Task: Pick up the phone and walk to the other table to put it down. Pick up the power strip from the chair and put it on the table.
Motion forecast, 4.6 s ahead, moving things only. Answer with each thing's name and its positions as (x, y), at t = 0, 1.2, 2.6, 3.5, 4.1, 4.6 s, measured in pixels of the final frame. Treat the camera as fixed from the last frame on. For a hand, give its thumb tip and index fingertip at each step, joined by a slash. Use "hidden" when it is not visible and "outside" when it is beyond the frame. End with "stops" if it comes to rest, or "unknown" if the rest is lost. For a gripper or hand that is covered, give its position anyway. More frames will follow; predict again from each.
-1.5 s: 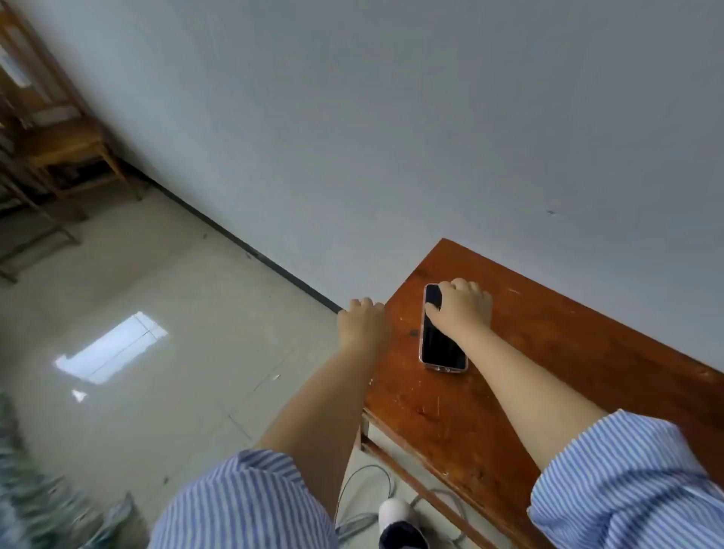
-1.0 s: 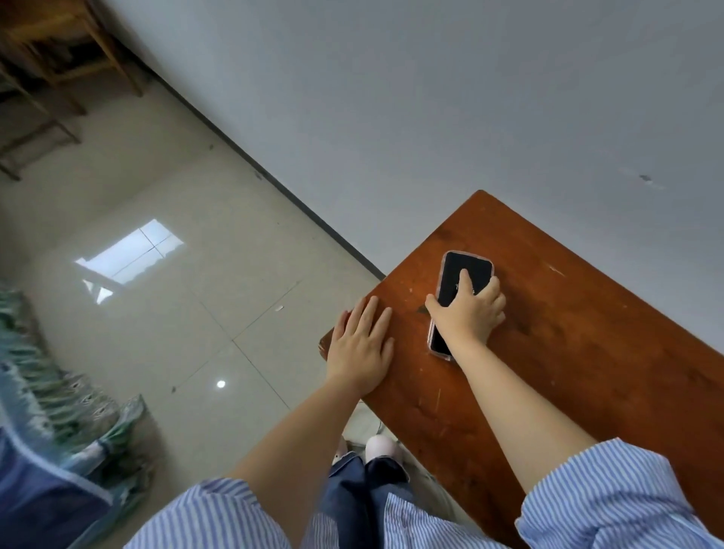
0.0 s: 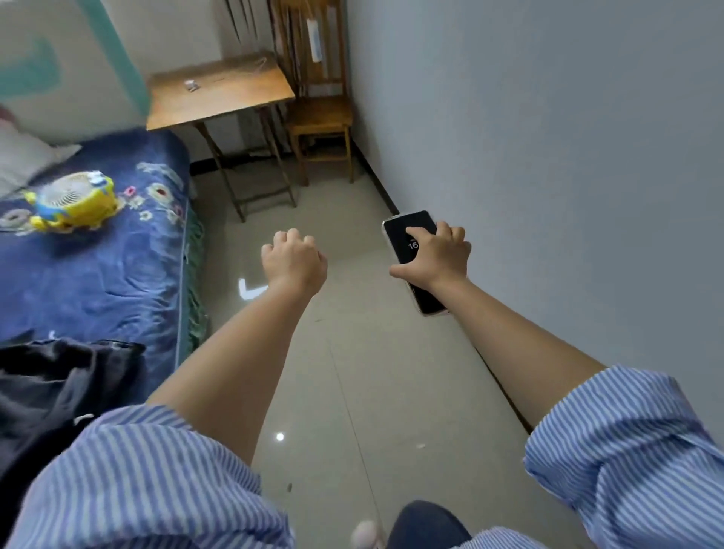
black smartphone in clear case: (419, 260) (217, 38) (174, 108) (177, 97) stops
left hand: (311, 248)/(301, 248) (169, 54)/(163, 57) (166, 122)/(155, 121) (237, 36)/(235, 33) (291, 2)/outside (305, 2)/(305, 9)
right hand: (394, 266)/(409, 229) (206, 43)/(208, 28) (171, 114)/(167, 107) (255, 18)/(256, 18) outside outside

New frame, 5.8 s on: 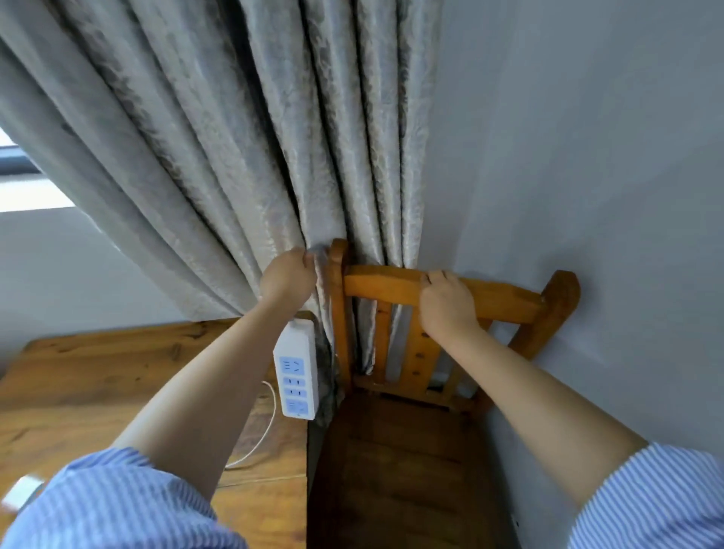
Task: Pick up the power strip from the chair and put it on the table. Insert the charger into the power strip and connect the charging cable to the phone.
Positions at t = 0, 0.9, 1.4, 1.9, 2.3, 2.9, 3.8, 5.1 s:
white power strip: (296, 369) outside outside outside outside (159, 400) (138, 409) (138, 409)
white charger plug: (23, 492) (23, 492) (23, 492) (23, 492) (23, 492) (23, 492) (23, 492) (128, 402)
left hand: (307, 244)/(306, 268) outside outside outside outside (127, 422)/(130, 399) outside (77, 490)/(67, 464)
right hand: (434, 295)/(421, 274) outside outside outside (192, 541)/(200, 535) (233, 362)/(233, 357) (77, 463)/(90, 457) (120, 410)/(120, 390)

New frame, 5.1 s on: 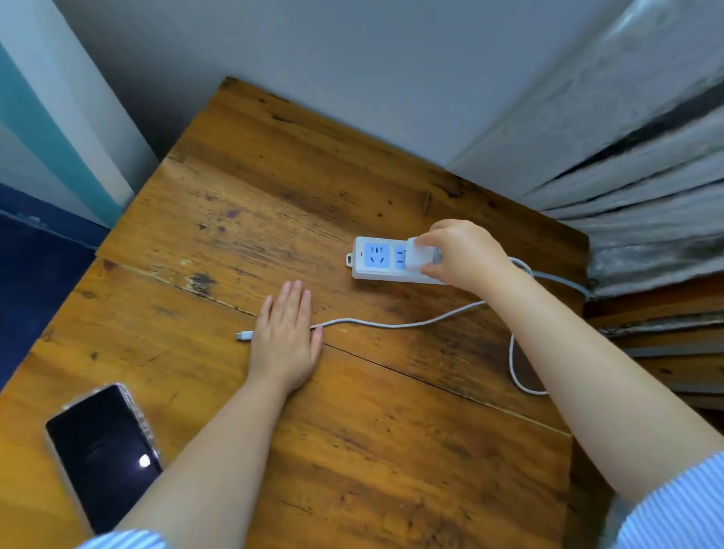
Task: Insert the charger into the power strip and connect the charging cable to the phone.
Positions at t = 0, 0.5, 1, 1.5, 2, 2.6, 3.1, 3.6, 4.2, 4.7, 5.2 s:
black smartphone in clear case: (107, 458) (107, 458) (107, 458) (107, 458) (120, 478) (117, 475) (137, 484) (150, 485) (166, 489) (161, 487) (140, 431)
white charger plug: (421, 255) (409, 255) (407, 254) (401, 245) (404, 254) stops
white charging cable: (458, 311) (458, 311) (458, 311) (458, 311) (458, 311) (436, 350) (426, 378) (438, 378) (442, 389) (441, 393) (442, 371)
left hand: (320, 321)/(303, 281) (320, 320)/(304, 281) (319, 323)/(304, 286) (270, 353)/(271, 334) (84, 507)/(159, 427) (95, 497)/(177, 432) (132, 522)/(166, 418) (147, 527)/(169, 420) (166, 524)/(192, 420) (160, 520)/(192, 419) (135, 467)/(177, 371)
right hand: (417, 262)/(411, 232) (413, 260)/(401, 237) (393, 264)/(385, 245) (375, 272)/(373, 274) (253, 360)/(238, 325) (237, 466)/(232, 459) (226, 512)/(221, 503) (251, 503)/(246, 494) (249, 498)/(243, 488) (255, 497)/(250, 513) (282, 463)/(267, 454)

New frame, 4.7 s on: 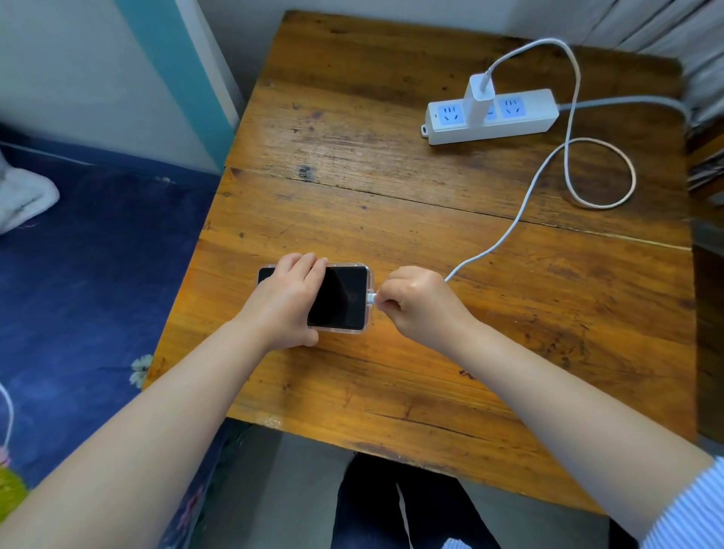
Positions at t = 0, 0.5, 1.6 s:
black smartphone in clear case: (316, 298) (290, 269) (282, 255)
left hand: (319, 329)/(327, 252) (290, 301)/(305, 227) (406, 271)/(398, 234)
right hand: (389, 296)/(388, 306) (402, 287)/(389, 278) (456, 278)/(439, 251)

